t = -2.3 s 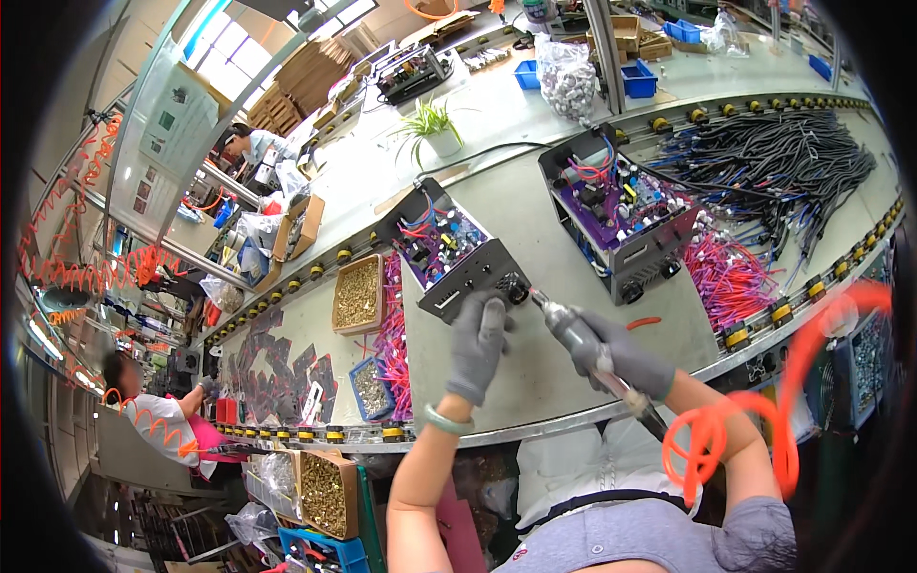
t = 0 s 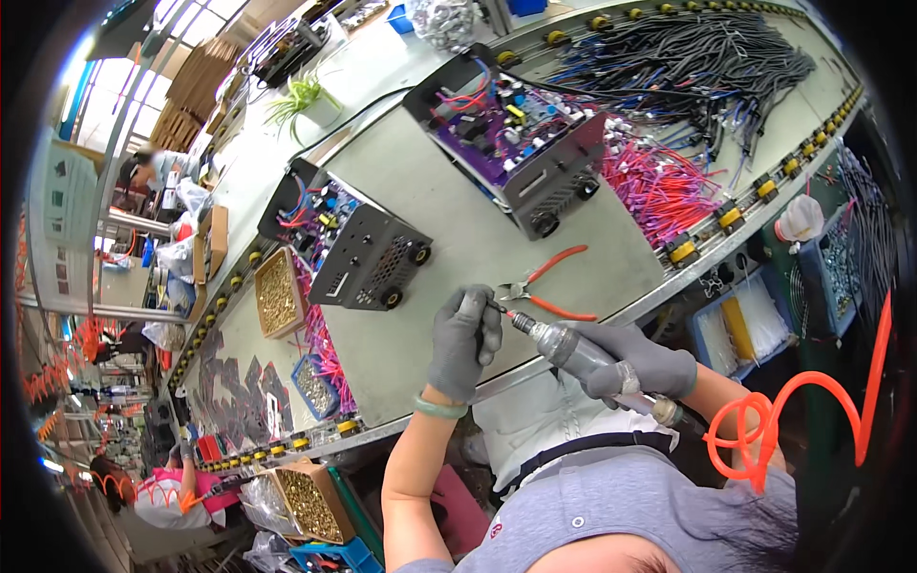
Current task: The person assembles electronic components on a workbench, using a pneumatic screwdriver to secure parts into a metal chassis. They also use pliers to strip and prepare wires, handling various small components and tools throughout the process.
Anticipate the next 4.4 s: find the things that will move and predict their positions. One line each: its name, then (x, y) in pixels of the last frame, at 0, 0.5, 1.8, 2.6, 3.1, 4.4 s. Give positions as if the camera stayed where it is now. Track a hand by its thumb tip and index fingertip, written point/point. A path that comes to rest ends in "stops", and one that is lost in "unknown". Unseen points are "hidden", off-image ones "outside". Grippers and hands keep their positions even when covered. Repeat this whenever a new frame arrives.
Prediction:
pneumatic screwdriver: (595, 365) (627, 337) (598, 305) (571, 367) (591, 374) (674, 265)
left hand: (475, 289)/(491, 296) (514, 259)/(527, 269) (480, 194)/(500, 195) (461, 354)/(464, 344) (467, 304)/(479, 298) (608, 143)/(586, 135)
right hand: (585, 391)/(555, 336) (627, 327)/(590, 329) (588, 326)/(573, 274) (567, 398)/(543, 345) (594, 417)/(563, 345) (685, 247)/(640, 245)

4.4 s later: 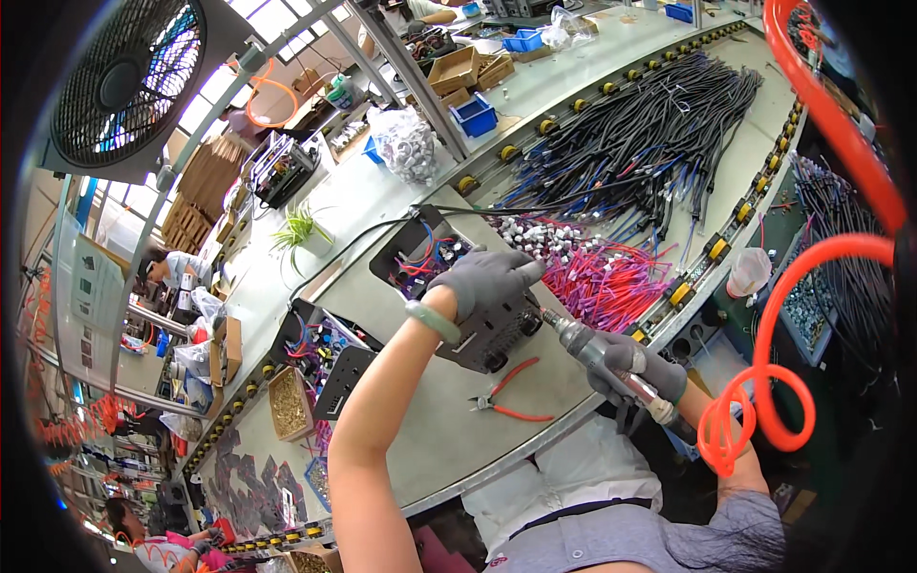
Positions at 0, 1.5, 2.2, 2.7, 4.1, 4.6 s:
pneumatic screwdriver: (609, 364) (602, 362) hidden hidden (796, 282) (796, 282)
red-handled cutting pliers: (503, 398) (503, 398) (525, 372) hidden (517, 412) (518, 393)
black chassis with purple circuit board: (327, 358) (327, 358) (327, 358) (331, 381) hidden hidden
gray work pallet board: (444, 380) (444, 380) (444, 380) (411, 381) hidden hidden
left hand: (540, 269)/(529, 260) (544, 265)/(531, 265) (604, 368)/(620, 337) (595, 289)/(580, 293) (423, 425)/(404, 410) (516, 429)/(500, 409)
right hand: (611, 350)/(581, 351) (602, 351)/(576, 347) (822, 293)/(818, 287) (519, 427)/(518, 401) (535, 384)/(534, 378) (546, 361)/(545, 342)

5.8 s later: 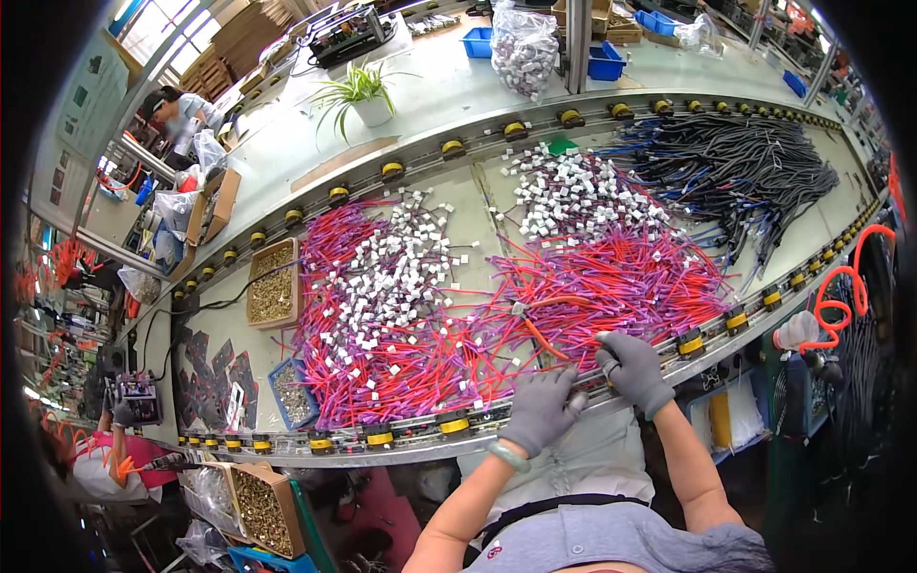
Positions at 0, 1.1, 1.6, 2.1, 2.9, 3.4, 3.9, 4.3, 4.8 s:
left hand: (581, 397)/(573, 367) (581, 398)/(574, 369) (480, 323)/(476, 307) (430, 330)/(420, 312) (449, 365)/(457, 347) (323, 320)/(327, 316) (462, 381)/(473, 375) (385, 340)/(390, 337) (403, 356)/(404, 350)
right hand: (599, 353)/(600, 337) (602, 349)/(603, 334) (518, 361)/(514, 355) (531, 370)/(518, 356) (485, 382)/(475, 370) (417, 327)/(407, 318) (514, 386)/(499, 388) (486, 384)/(475, 381) (484, 385)/(473, 380)

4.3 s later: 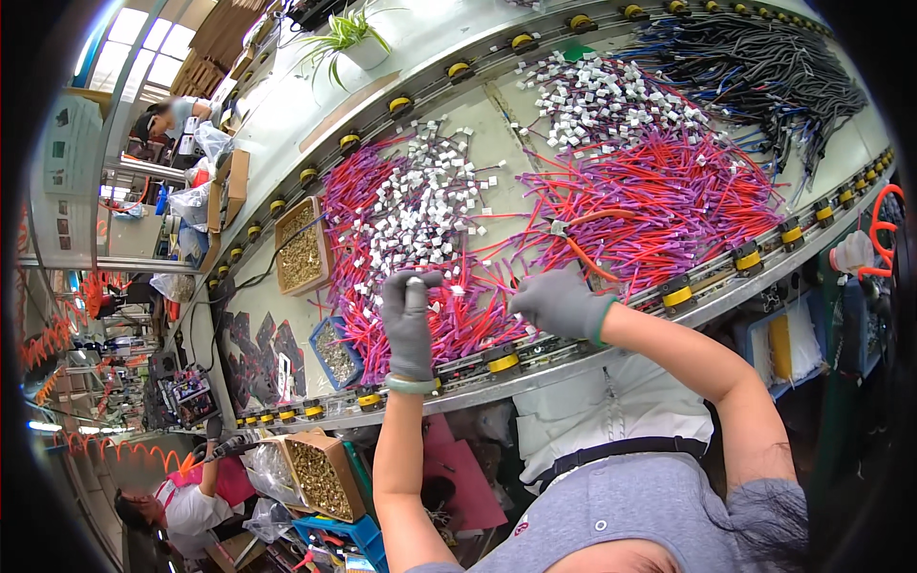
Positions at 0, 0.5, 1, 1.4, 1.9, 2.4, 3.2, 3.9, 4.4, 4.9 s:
red-handled cutting pliers: (583, 238) (583, 238) (583, 238) (583, 238) (583, 238) (583, 238) (594, 225) (738, 253) (746, 267) (744, 265)
pile of red and purple wires with white connectors: (645, 175) (645, 175) (645, 175) (645, 175) (645, 175) (645, 175) (645, 175) (656, 172) (674, 166) (676, 165)
left hand: (417, 282)/(422, 277) (437, 296)/(438, 289) (532, 330)/(535, 323) (530, 339)/(530, 327) (454, 299)/(456, 290) (381, 254)/(363, 238) (382, 293)/(378, 290) (561, 275)/(558, 205) (650, 254)/(633, 196) (643, 213)/(615, 169)
right hand: (533, 314)/(521, 313) (532, 316)/(520, 311) (550, 281)/(551, 269) (577, 295)/(577, 283) (560, 302)/(558, 289) (564, 286)/(559, 266) (578, 257)/(572, 212) (741, 234)/(733, 212) (753, 259)/(752, 234) (753, 257)/(751, 239)

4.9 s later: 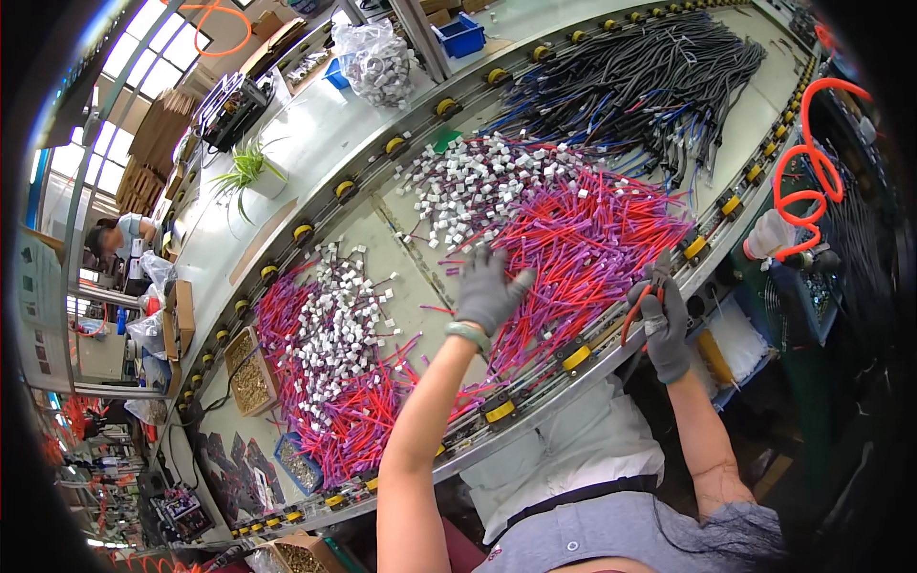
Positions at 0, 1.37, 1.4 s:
left hand: (538, 282)/(505, 247) (420, 406)/(410, 375) (420, 411)/(411, 380)

